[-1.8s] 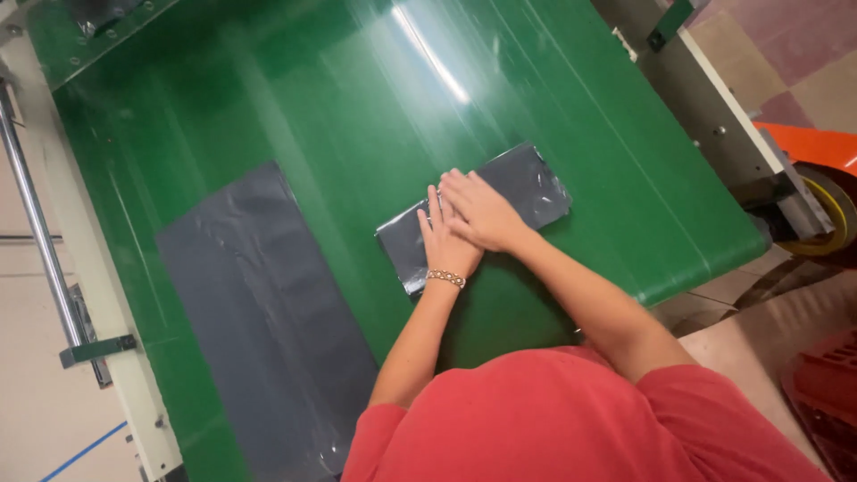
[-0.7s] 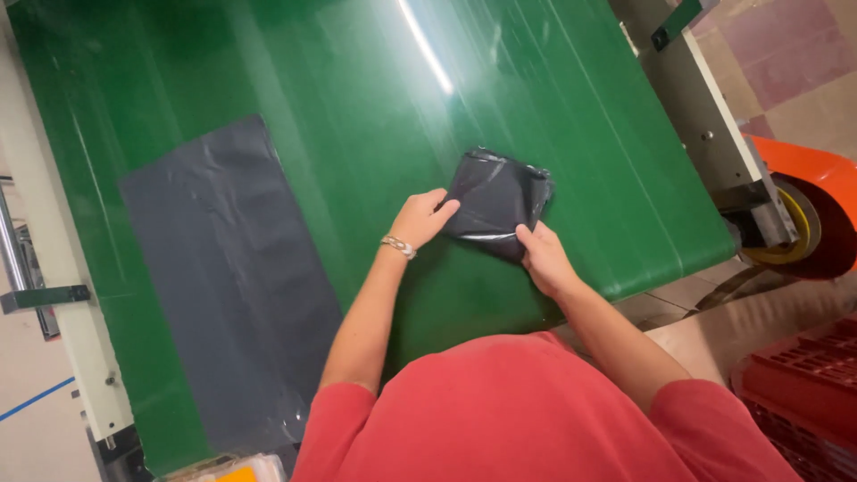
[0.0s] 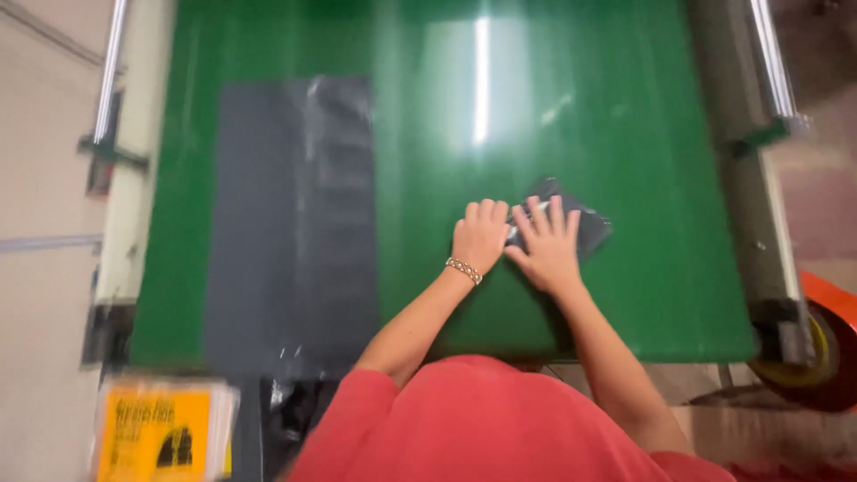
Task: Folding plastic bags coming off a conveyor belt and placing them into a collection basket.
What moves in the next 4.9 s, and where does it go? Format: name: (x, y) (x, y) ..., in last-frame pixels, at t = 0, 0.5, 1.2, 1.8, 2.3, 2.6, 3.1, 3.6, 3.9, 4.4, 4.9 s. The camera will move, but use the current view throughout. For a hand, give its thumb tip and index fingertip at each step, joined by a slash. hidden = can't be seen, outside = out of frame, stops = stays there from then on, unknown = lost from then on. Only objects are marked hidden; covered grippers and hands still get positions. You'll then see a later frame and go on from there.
dark gray plastic bag: (292, 225) (296, 215) (295, 181) (330, 159) (326, 158) (299, 176) (306, 187) (315, 188) (302, 192) (305, 180) (306, 245)
left hand: (507, 230)/(500, 216) (313, 353)/(313, 332) (191, 232)/(185, 229) (240, 101)/(231, 98) (285, 142)/(290, 130) (185, 137)/(218, 132) (283, 173)/(279, 146) (287, 152)/(283, 141) (262, 148)/(259, 151) (236, 212)/(227, 208) (277, 213)/(291, 247)
right hand: (506, 249)/(516, 210) (424, 321)/(415, 261) (351, 253)/(345, 236) (345, 92)/(353, 66) (350, 99)/(357, 79) (350, 174)/(332, 157) (277, 178)/(271, 143) (341, 151)/(338, 146) (344, 153)/(341, 147) (299, 161)/(285, 144) (286, 286)/(269, 276)

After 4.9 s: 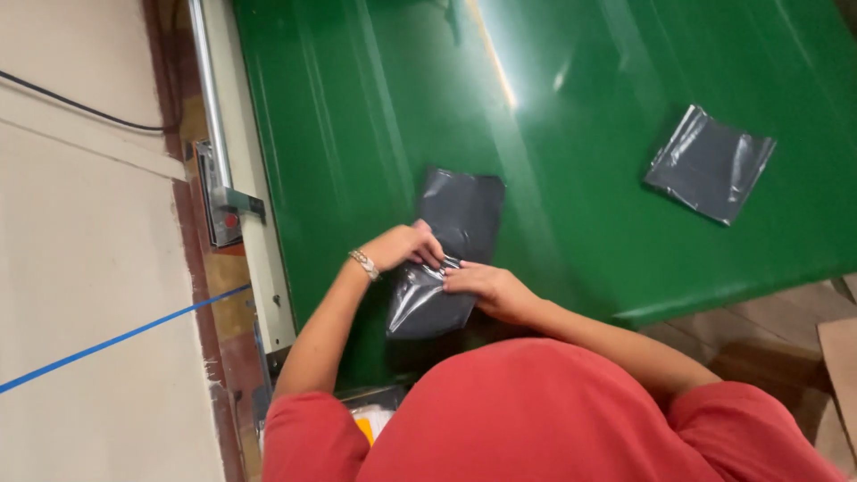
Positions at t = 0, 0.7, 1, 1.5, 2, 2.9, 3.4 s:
dark gray plastic bag: (710, 165) (710, 165) (710, 165) hidden hidden (765, 341) (822, 415)
dark gray plastic bag: (447, 252) (459, 218) (540, 219) (740, 158) (715, 162) (785, 338) outside
left hand: (424, 225)/(442, 257) (428, 214)/(415, 213) (515, 224)/(497, 217) (697, 139)/(676, 142) (683, 151)/(669, 126) (750, 316)/(766, 313) (817, 385)/(850, 384)
right hand: (463, 295)/(446, 289) (474, 224)/(472, 227) (558, 226)/(573, 209) (757, 160)/(808, 137) (729, 167)/(778, 135) (769, 351)/(802, 297) (833, 430)/(839, 400)

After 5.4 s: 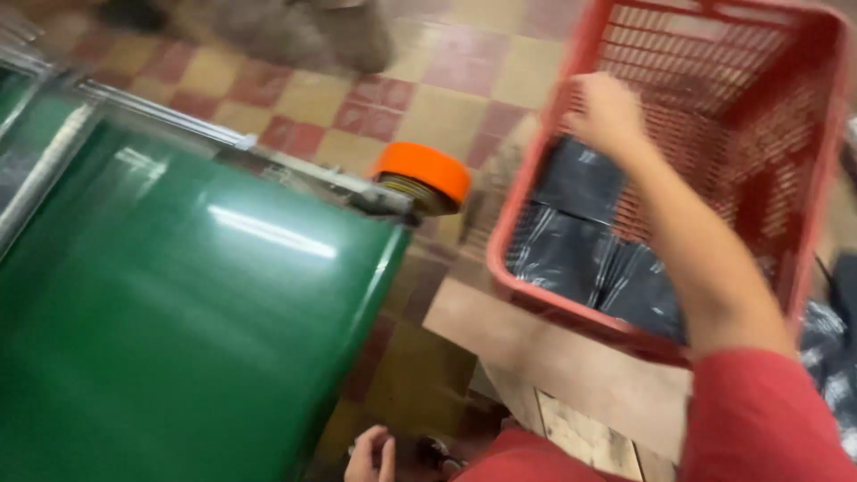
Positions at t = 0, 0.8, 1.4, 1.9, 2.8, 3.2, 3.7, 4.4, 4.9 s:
dark gray plastic bag: hidden outside outside (208, 362) (198, 344) (238, 315) (197, 312) (189, 337) (212, 342)
left hand: (389, 440)/(386, 429) outside outside (290, 444)/(286, 426) (153, 394)/(156, 387) (153, 337)/(152, 338) (246, 322)/(223, 303) (135, 370)/(183, 336) (182, 394)/(177, 391)
right hand: (569, 116)/(569, 86) (249, 480)/(248, 474) (307, 374)/(306, 356) (346, 317)/(369, 287) (254, 263)/(262, 271) (220, 258)/(232, 231) (217, 260)/(228, 234) (202, 281)/(166, 260) (281, 288)/(267, 298)

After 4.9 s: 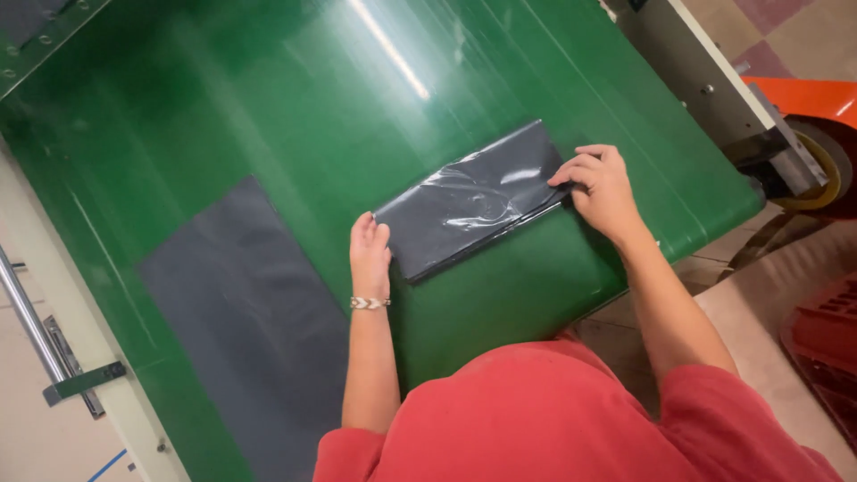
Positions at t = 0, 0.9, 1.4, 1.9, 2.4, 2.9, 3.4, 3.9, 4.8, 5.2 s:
dark gray plastic bag: (469, 201) (480, 197) (520, 212) (536, 188) stops
dark gray plastic bag: (252, 328) (252, 328) (252, 328) (252, 328) (284, 327) (286, 318) (288, 240) (288, 245) (291, 286) (282, 286)
left hand: (385, 226)/(370, 215) (451, 262)/(443, 268) (467, 199)/(476, 200) (453, 260)/(434, 245) (361, 455)/(327, 448) outside/(253, 466) (180, 296)/(178, 295) (167, 286)/(151, 288) (147, 344)/(185, 324) (224, 377)/(223, 374)
right hand: (576, 183)/(557, 187) (468, 271)/(449, 228) (554, 244)/(547, 236) (550, 265)/(553, 246) (400, 434)/(362, 430) (372, 398)/(352, 388) (260, 207)/(268, 203) (253, 200)/(236, 161) (313, 295)/(296, 303) (297, 345)/(257, 332)

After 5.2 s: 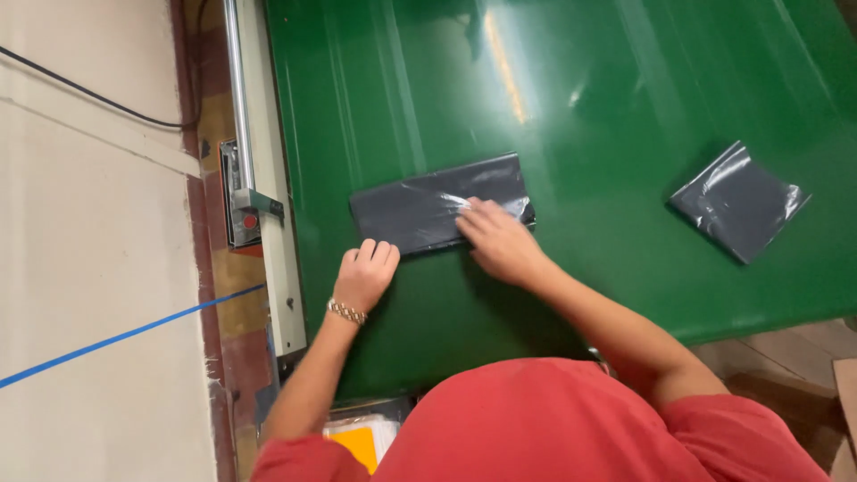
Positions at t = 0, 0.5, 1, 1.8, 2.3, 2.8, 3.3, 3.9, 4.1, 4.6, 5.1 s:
dark gray plastic bag: (739, 201) (739, 201) (739, 201) (739, 201) (773, 226) (817, 259) hidden hidden hidden hidden hidden
dark gray plastic bag: (439, 206) (461, 252) (473, 220) (767, 199) (759, 206) outside outside outside outside outside outside
left hand: (391, 255)/(390, 252) (448, 225)/(457, 259) (454, 210)/(428, 212) (730, 171)/(696, 167) (723, 184)/(701, 163) outside (828, 336)/(831, 328) (783, 330)/(783, 329) (762, 328)/(764, 326) (688, 326)/(682, 326) (570, 343)/(566, 343)
right hand: (476, 251)/(459, 220) (478, 292)/(470, 281) (492, 232)/(491, 231) (783, 223)/(847, 196) (767, 228)/(824, 198) outside outside outside outside outside (626, 331)/(627, 328)

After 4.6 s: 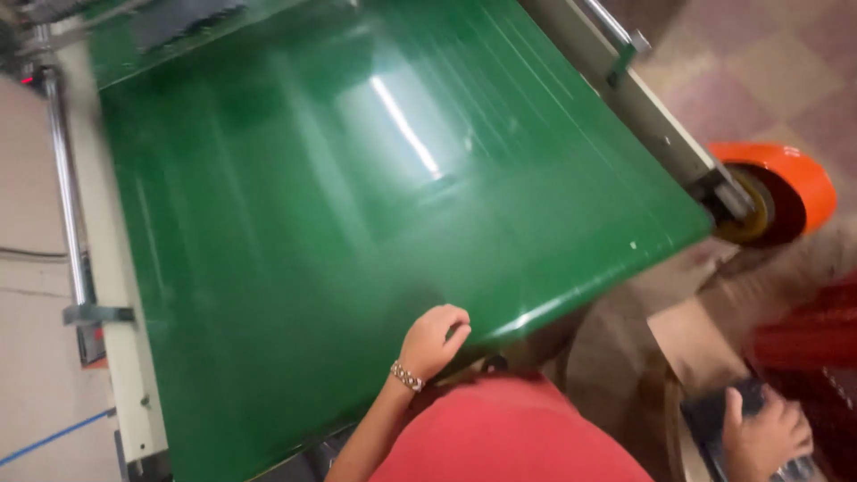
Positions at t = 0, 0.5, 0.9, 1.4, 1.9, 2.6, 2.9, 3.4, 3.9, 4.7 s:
dark gray plastic bag: hidden outside outside outside outside outside outside outside outside (473, 182)
left hand: (465, 326)/(464, 328) (374, 369)/(372, 371) (343, 408)/(341, 408) (348, 397)/(345, 397) (401, 364)/(397, 363) (433, 332)/(418, 338) (448, 331)/(434, 333) (470, 351)/(464, 331) (486, 347)/(494, 304) (499, 302)/(493, 291)
right hand: (731, 387)/(770, 388) (418, 345)/(418, 342) (351, 387)/(354, 387) (348, 378)/(352, 380) (408, 344)/(409, 343) (480, 276)/(478, 275) (511, 255)/(509, 250) (539, 246)/(544, 227) (566, 205)/(594, 187) (591, 216)/(601, 190)

